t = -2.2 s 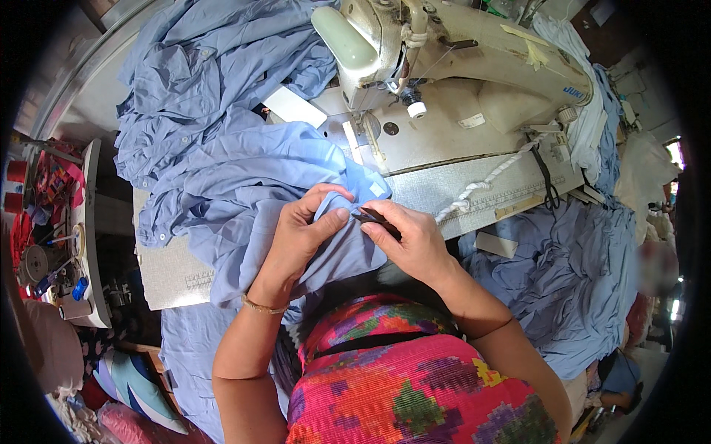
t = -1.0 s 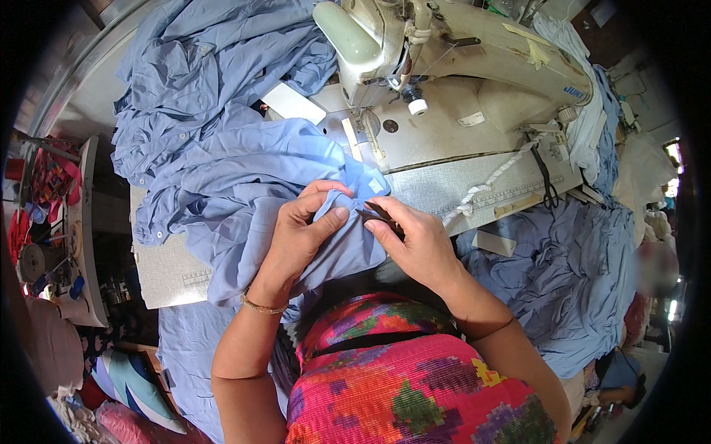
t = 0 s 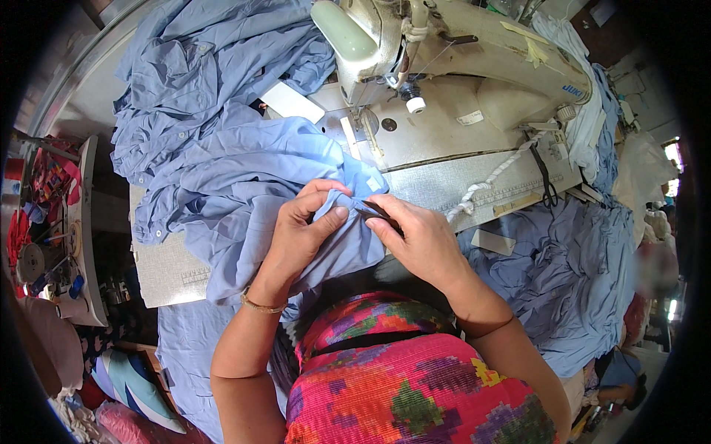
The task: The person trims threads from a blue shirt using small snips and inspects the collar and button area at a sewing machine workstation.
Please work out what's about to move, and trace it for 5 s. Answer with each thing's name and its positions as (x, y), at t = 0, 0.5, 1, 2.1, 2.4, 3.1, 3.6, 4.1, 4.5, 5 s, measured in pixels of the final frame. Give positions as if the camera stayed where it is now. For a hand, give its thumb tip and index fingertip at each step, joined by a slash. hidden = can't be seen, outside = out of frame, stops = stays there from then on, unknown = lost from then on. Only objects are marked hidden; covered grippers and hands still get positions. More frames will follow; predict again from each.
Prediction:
thread snips with blue handle: (387, 218) (381, 217) (381, 212) (436, 161) stops
left hand: (348, 215)/(350, 211) (343, 213)/(350, 208) (345, 214)/(352, 209) (329, 234)/(342, 213) (382, 289)/(372, 273) (347, 219)/(350, 212) (349, 215)/(351, 227) (348, 219)/(343, 243) (354, 222)/(355, 225) (352, 224)/(351, 224)
right hand: (374, 222)/(375, 203) (363, 223)/(365, 203) (363, 219)/(362, 201) (370, 223)/(353, 206) (375, 220)/(368, 223) (368, 238)/(362, 237) (359, 219)/(360, 211) (367, 213)/(361, 205) (370, 222)/(371, 217) (366, 216)/(371, 212)

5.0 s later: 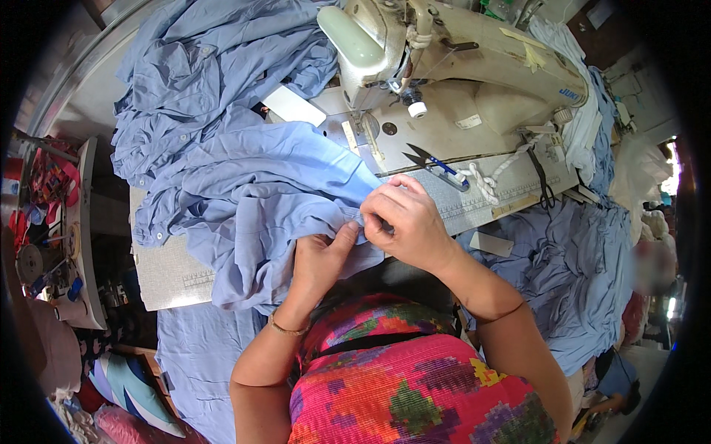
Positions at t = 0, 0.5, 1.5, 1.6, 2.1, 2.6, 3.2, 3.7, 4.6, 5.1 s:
thread snips with blue handle: (437, 165) (440, 161) (381, 213) (381, 212) (422, 166) (442, 155) stops
left hand: (354, 226)/(353, 227) (352, 225)/(355, 228) (352, 233)/(351, 241) (352, 233)/(351, 241) (350, 227)/(355, 225) (348, 226)/(353, 231) (345, 222)/(346, 221) (326, 213)/(327, 207) (353, 222)/(346, 222) (349, 220)/(343, 221)
right hand: (368, 218)/(373, 214) (440, 164)/(425, 144) (374, 228)/(375, 209) (372, 229)/(376, 211) (403, 177)/(400, 165) (362, 235)/(357, 215) (375, 236)/(376, 229) (406, 199)/(407, 183) (363, 197)/(359, 190) (356, 208)/(353, 188)

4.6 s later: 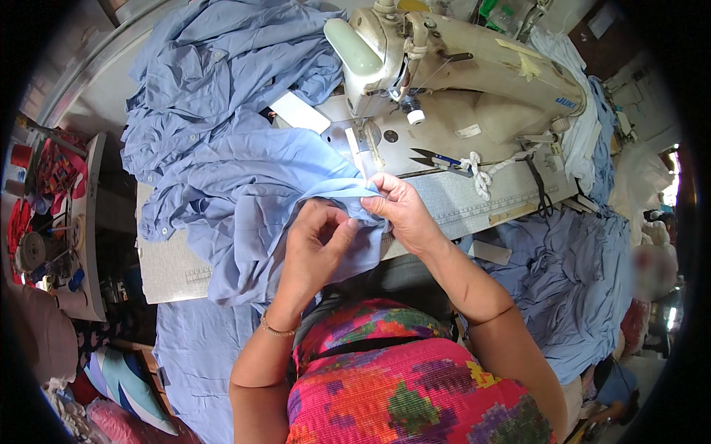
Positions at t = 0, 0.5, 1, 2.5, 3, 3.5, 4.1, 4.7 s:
left hand: (353, 224)/(346, 224) (349, 222)/(343, 223) (346, 224)/(341, 226) (344, 228)/(347, 211) (338, 228)/(339, 218) (333, 227)/(333, 210) (349, 227)/(341, 217) (325, 221)/(323, 218)
right hand: (363, 201)/(359, 194) (356, 211)/(354, 191) (357, 214)/(350, 191) (373, 224)/(376, 220) (388, 195)/(386, 190) (344, 231)/(333, 194) (352, 205)/(341, 188) (356, 200)/(352, 184)

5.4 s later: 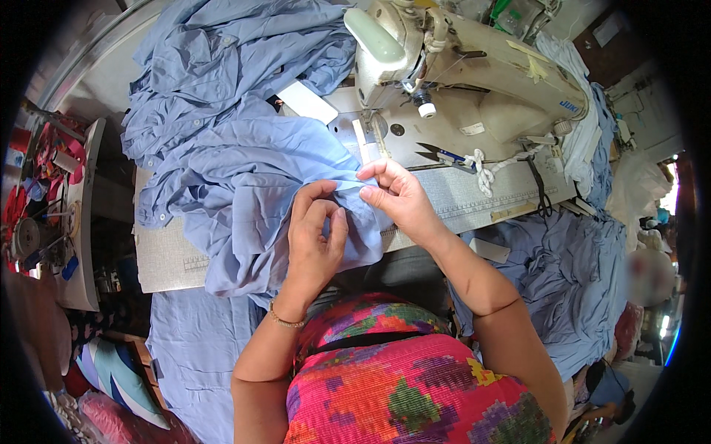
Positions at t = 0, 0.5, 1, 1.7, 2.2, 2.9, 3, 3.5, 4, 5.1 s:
left hand: (341, 213)/(337, 212) (354, 221)/(347, 217) (333, 202)/(355, 213) (346, 211)/(349, 205) (350, 206)/(355, 206) (349, 208)/(353, 207) (350, 208)/(354, 212) (350, 210)/(349, 226) (344, 207)/(352, 209) (340, 211)/(346, 210)
right hand: (362, 195)/(359, 179) (364, 198)/(361, 183) (366, 242)/(348, 230) (364, 211)/(362, 187) (372, 217)/(377, 207) (376, 217)/(378, 216) (378, 218)/(380, 217) (372, 225)/(365, 222) (378, 195)/(378, 191) (362, 211)/(361, 195)

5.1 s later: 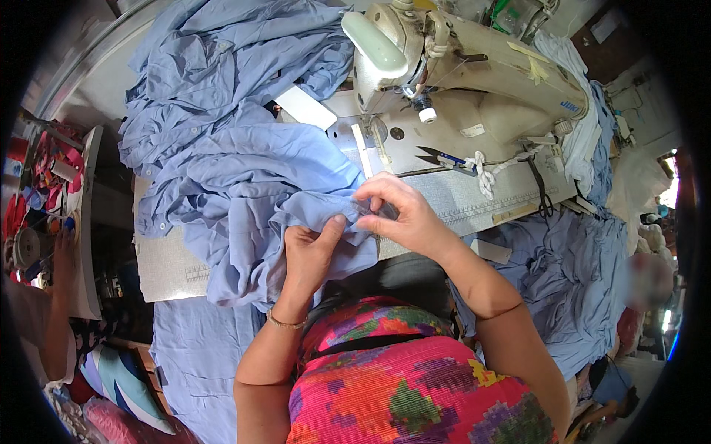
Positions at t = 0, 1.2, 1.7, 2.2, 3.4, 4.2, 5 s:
left hand: (341, 218)/(347, 216) (341, 219)/(346, 230) (341, 219)/(344, 215) (343, 219)/(346, 215) (343, 213)/(346, 224) (337, 215)/(349, 219) (355, 225)/(347, 211)
right hand: (363, 218)/(362, 201) (356, 217)/(363, 211) (372, 199)/(374, 189) (376, 206)/(376, 206) (367, 206)/(371, 203) (354, 242)/(354, 197) (369, 203)/(359, 177)

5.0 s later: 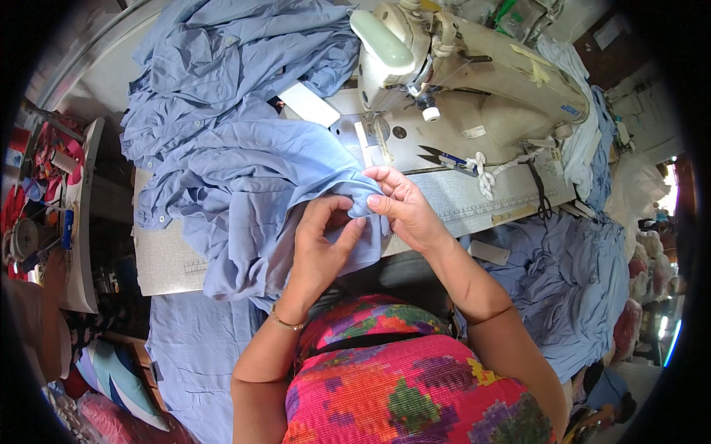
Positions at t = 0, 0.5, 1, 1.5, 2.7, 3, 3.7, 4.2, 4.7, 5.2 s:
left hand: (355, 222)/(348, 207) (359, 223)/(349, 212) (353, 223)/(345, 220) (339, 221)/(340, 223) (342, 231)/(342, 225) (355, 257)/(350, 256) (355, 225)/(352, 230) (357, 229)/(354, 225) stops
right hand: (370, 200)/(360, 174) (369, 201)/(361, 176) (363, 215)/(359, 186) (362, 214)/(360, 184) (365, 222)/(358, 194) (371, 209)/(362, 183) (367, 213)/(362, 183) (368, 212)/(365, 184) (364, 221)/(365, 199) (368, 211)/(369, 185)

